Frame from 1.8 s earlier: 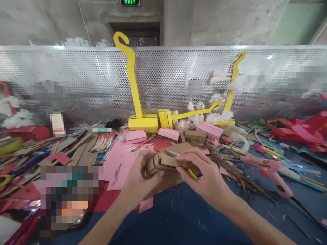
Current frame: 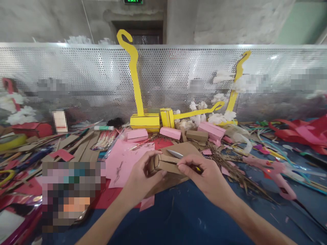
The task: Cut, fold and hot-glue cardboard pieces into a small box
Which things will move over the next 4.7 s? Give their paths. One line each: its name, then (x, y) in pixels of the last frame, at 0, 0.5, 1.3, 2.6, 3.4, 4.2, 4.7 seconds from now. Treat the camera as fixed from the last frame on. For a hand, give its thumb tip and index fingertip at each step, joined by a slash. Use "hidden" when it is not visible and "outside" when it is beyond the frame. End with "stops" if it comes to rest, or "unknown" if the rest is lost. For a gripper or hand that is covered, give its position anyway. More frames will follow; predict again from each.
small brown cardboard box: (165, 164) (166, 164) (166, 162) (167, 159) (172, 159) (170, 161) (170, 162)
left hand: (163, 171)/(161, 155) (165, 172)/(161, 156) (162, 163)/(157, 155) (153, 163)/(149, 154) (156, 167)/(155, 150) (155, 166)/(156, 153) (163, 172)/(156, 155)
right hand: (180, 164)/(178, 169) (180, 165)/(181, 169) (178, 169)/(178, 169) (184, 164)/(184, 145) (188, 159)/(184, 150) (188, 160)/(181, 150) (184, 163)/(181, 152)

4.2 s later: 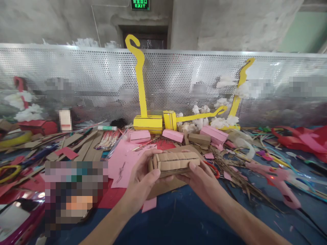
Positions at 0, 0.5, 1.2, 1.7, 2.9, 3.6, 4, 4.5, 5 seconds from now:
small brown cardboard box: (174, 163) (174, 164) (168, 164) (173, 168) (176, 171) (175, 171) (179, 166) (176, 173) (174, 174)
left hand: (160, 167)/(161, 154) (167, 174)/(160, 157) (157, 164)/(152, 154) (164, 172)/(159, 161) (164, 175)/(162, 165) (162, 173)/(160, 165) (172, 181)/(173, 163) (174, 183)/(174, 161) (177, 184)/(177, 161)
right hand: (192, 163)/(185, 152) (187, 166)/(184, 154) (196, 164)/(185, 152) (186, 170)/(185, 158) (183, 173)/(186, 161) (184, 175)/(187, 161) (190, 164)/(191, 150) (189, 170)/(189, 156) (183, 177)/(184, 157)

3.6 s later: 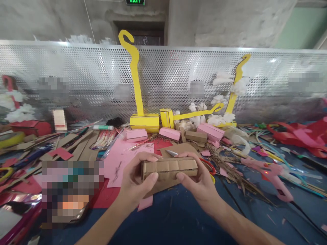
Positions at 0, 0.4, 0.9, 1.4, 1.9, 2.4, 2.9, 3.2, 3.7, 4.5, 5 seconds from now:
small brown cardboard box: (170, 169) (175, 164) (171, 171) (170, 172) (171, 174) (171, 174) (171, 173) (171, 173) (172, 171) (173, 163) (168, 161)
left hand: (157, 171)/(155, 163) (167, 179)/(169, 162) (169, 181)/(169, 159) (172, 182)/(173, 159) (172, 180)/(174, 160) (173, 179)/(174, 157) (173, 182)/(173, 160) (174, 180)/(175, 158) (173, 184)/(170, 161) (142, 152)/(140, 153) unknown
right hand: (179, 173)/(182, 159) (185, 162)/(187, 147) (184, 168)/(185, 153) (178, 175)/(179, 155) (177, 175)/(180, 158) (176, 174)/(179, 158) (176, 173)/(179, 159) (175, 173)/(179, 159) (177, 170)/(181, 157) (183, 162)/(187, 152) (184, 163)/(184, 156)

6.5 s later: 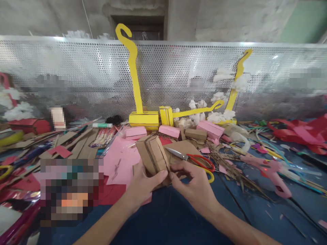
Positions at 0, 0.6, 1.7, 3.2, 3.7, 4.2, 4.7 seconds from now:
small brown cardboard box: (154, 159) (150, 163) (147, 163) (154, 163) (155, 167) (156, 161) (157, 161)
left hand: (168, 171)/(162, 153) (161, 164)/(158, 155) (162, 168)/(157, 152) (158, 164)/(156, 156) (161, 168)/(159, 161) (165, 176)/(167, 164) (165, 173)/(164, 158)
right hand: (172, 174)/(170, 171) (168, 177)/(168, 176) (165, 181)/(168, 175) (180, 162)/(185, 177) (169, 174)/(174, 179) (170, 170)/(174, 172) (171, 170)/(175, 172)

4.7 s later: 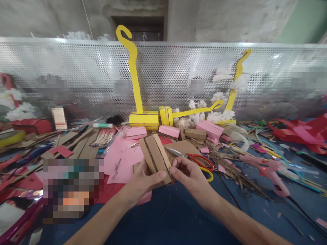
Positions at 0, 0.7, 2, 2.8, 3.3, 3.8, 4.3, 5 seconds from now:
small brown cardboard box: (156, 161) (164, 180) (161, 176) (161, 177) (163, 183) (164, 184) (162, 188) (164, 185)
left hand: (165, 172)/(164, 158) (163, 171)/(168, 164) (163, 165)/(162, 153) (163, 165)/(164, 157) (163, 171)/(163, 155) (165, 176)/(164, 156) (161, 176)/(163, 159) (164, 179)/(166, 159)
right hand: (171, 169)/(175, 171) (170, 171)/(175, 175) (180, 158)/(180, 169) (177, 160)/(178, 172) (171, 176)/(177, 178) (172, 178)/(181, 182) (170, 186)/(180, 189) (173, 183)/(182, 189)

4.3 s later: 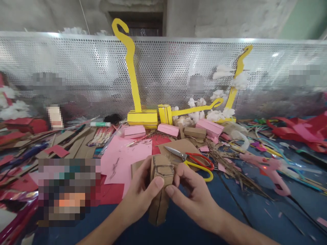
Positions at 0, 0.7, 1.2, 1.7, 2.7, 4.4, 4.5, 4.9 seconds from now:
small brown cardboard box: (161, 189) (163, 186) (163, 187) (163, 188) (161, 186) (162, 184) stops
right hand: (169, 187)/(179, 189) (171, 183)/(182, 190) (172, 175)/(179, 184) (172, 173)/(178, 180) (170, 171)/(176, 175) (169, 175)/(179, 174) (169, 175)/(178, 173) (168, 181)/(175, 175)

